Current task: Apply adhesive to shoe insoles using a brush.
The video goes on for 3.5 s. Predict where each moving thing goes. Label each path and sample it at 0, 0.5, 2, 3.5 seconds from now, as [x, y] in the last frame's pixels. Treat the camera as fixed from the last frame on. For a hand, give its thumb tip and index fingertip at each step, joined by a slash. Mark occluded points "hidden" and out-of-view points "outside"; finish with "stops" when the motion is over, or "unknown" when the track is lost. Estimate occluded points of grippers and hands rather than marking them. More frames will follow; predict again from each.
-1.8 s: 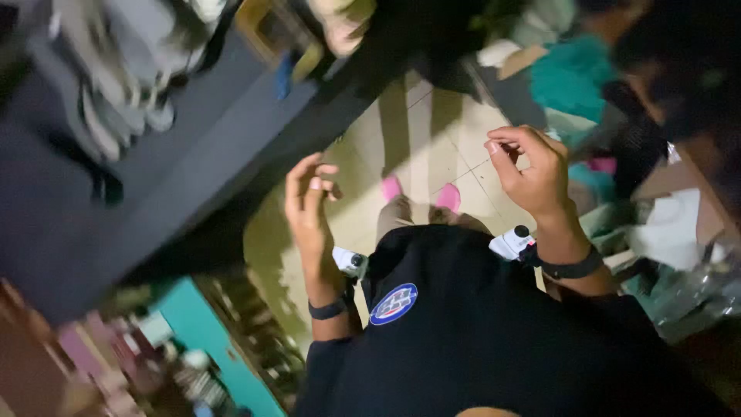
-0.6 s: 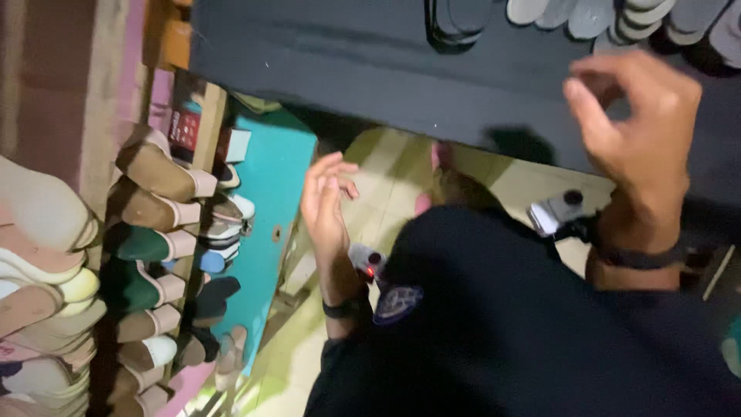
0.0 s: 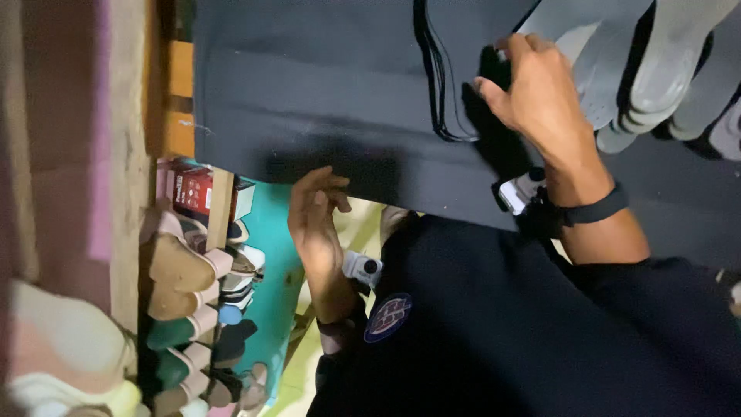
black insole: [470, 52] [471, 45] [621, 154] [672, 152]
left hand: [321, 192]/[324, 170] [288, 159]/[296, 138] outside outside
right hand: [479, 82]/[503, 44] [454, 96]/[484, 30] [682, 321]/outside outside

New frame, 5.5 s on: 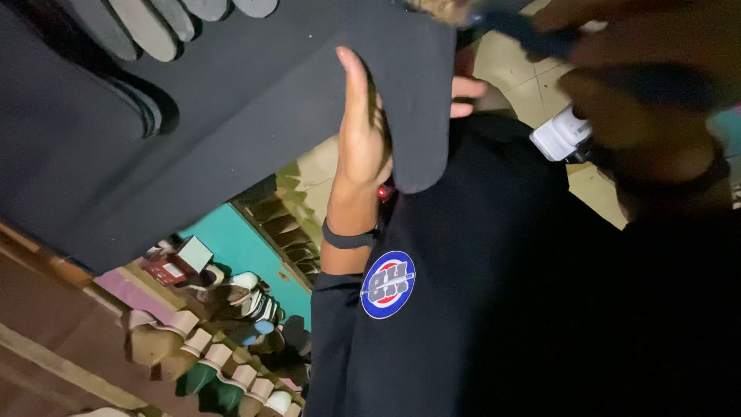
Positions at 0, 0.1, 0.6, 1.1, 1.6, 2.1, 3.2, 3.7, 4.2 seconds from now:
black insole: [408, 64] [405, 68] [382, 88] [359, 99] [468, 12] outside outside outside outside
blue-handled glue brush: hidden [511, 69] [496, 115] [407, 171] [619, 17] outside hidden hidden hidden
left hand: [337, 62]/[449, 62] [335, 61]/[436, 52] [315, 65]/[426, 66] [287, 65]/[399, 71] outside outside outside outside outside

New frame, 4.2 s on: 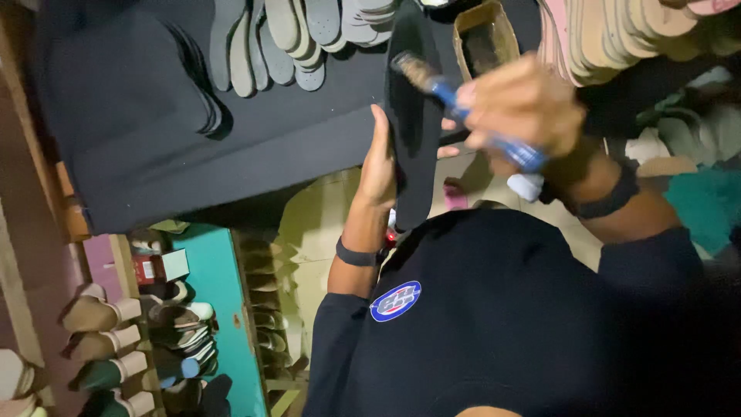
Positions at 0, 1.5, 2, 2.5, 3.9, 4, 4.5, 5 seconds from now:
black insole: [413, 114] [409, 127] [395, 120] [395, 118] [420, 129] [417, 132] [410, 125] [399, 111]
blue-handled glue brush: [468, 111] [472, 100] [461, 185] [449, 161] [513, 133] [492, 149] [501, 149] [490, 191]
left hand: [371, 108]/[434, 94] [360, 119]/[430, 105] [346, 116]/[415, 95] [347, 113]/[417, 92] [374, 124]/[443, 110] [370, 124]/[433, 103] [362, 122]/[428, 95] [347, 100]/[421, 69]
right hand: [472, 136]/[478, 116] [464, 126]/[474, 109] [459, 196]/[460, 183] [444, 183]/[450, 169] [505, 156]/[512, 138] [488, 172]/[497, 156] [495, 168]/[497, 151] [484, 206]/[483, 191]

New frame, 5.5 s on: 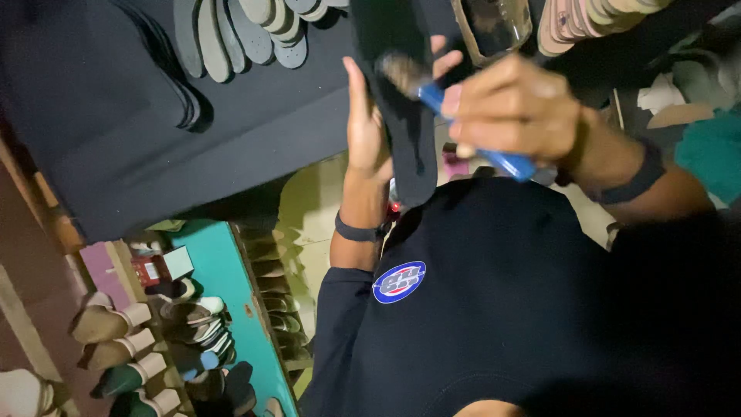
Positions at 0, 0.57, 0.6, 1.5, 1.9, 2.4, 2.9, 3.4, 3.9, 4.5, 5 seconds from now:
black insole: [397, 81] [401, 79] [402, 79] [389, 74] [400, 61] [387, 59] [417, 66] [423, 70] [424, 76] [426, 68] [398, 59]
blue-handled glue brush: [456, 117] [488, 116] [489, 109] [492, 119] [479, 82] [474, 154] [491, 58] [506, 83] [491, 113] [488, 104] [509, 124]
left hand: [341, 65]/[417, 40] [350, 67]/[421, 38] [352, 67]/[422, 39] [331, 64]/[407, 21] [357, 70]/[434, 59] [349, 65]/[400, 28] [380, 78]/[441, 75] [387, 84]/[443, 87] [379, 88]/[442, 93] [388, 83]/[442, 84] [354, 76]/[430, 61]
right hand: [456, 153]/[462, 130] [480, 129]/[476, 115] [484, 121]/[480, 104] [491, 139]/[488, 118] [472, 113]/[480, 83] [472, 175]/[471, 158] [484, 97]/[492, 68] [502, 106]/[505, 77] [480, 135]/[488, 111] [480, 130]/[492, 107] [514, 142]/[510, 122]

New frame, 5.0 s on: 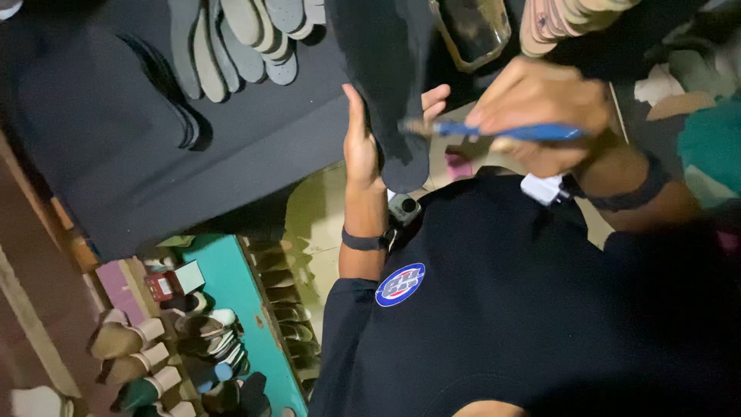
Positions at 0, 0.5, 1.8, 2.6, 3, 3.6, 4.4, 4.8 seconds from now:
black insole: [386, 72] [389, 69] [385, 75] [347, 92] [312, 102] [333, 102] [313, 181] [333, 163]
blue-handled glue brush: [491, 130] [458, 162] [486, 158] [546, 87] [462, 35] [497, 61] [539, 104] [512, 209]
left hand: [344, 89]/[417, 72] [354, 84]/[400, 51] [340, 77]/[394, 33] [312, 108]/[356, 61] [289, 129]/[321, 85] [306, 119]/[346, 92] [278, 170]/[322, 145] [296, 151]/[333, 121]
right hand: [496, 147]/[491, 129] [454, 183]/[455, 166] [477, 175]/[479, 153] [525, 96]/[529, 84] [454, 41]/[456, 33] [505, 67]/[501, 54] [550, 125]/[551, 111] [536, 229]/[524, 218]

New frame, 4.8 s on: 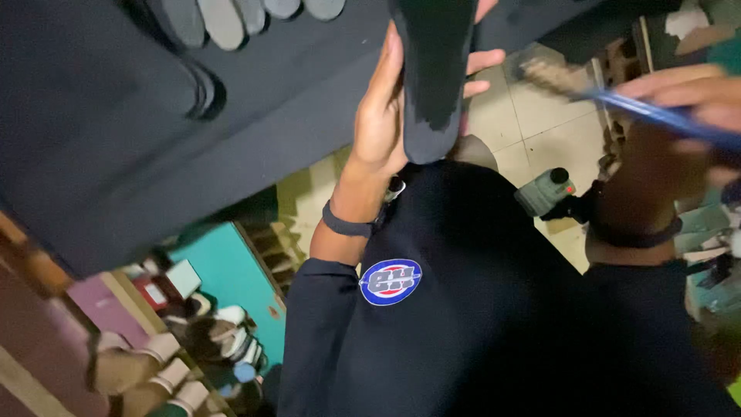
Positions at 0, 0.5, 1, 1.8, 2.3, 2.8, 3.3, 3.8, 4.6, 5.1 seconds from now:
black insole: [435, 52] outside outside outside outside outside outside [586, 11] [577, 21] [563, 16]
blue-handled glue brush: [637, 108] [608, 151] [679, 107] [655, 135] [690, 120] [687, 134] [704, 133] [690, 135] [680, 127] [647, 130]
left hand: [389, 37]/outside outside outside outside outside outside outside outside [541, 0]/outside outside
right hand: [672, 128]/[654, 118] [610, 185]/[609, 161] [680, 146]/[694, 117] [625, 158]/[638, 141] [671, 140]/[682, 124] [685, 134]/[693, 117] [688, 143]/[704, 127] [678, 135]/[682, 126] [663, 135]/[671, 121] [625, 152]/[652, 128]

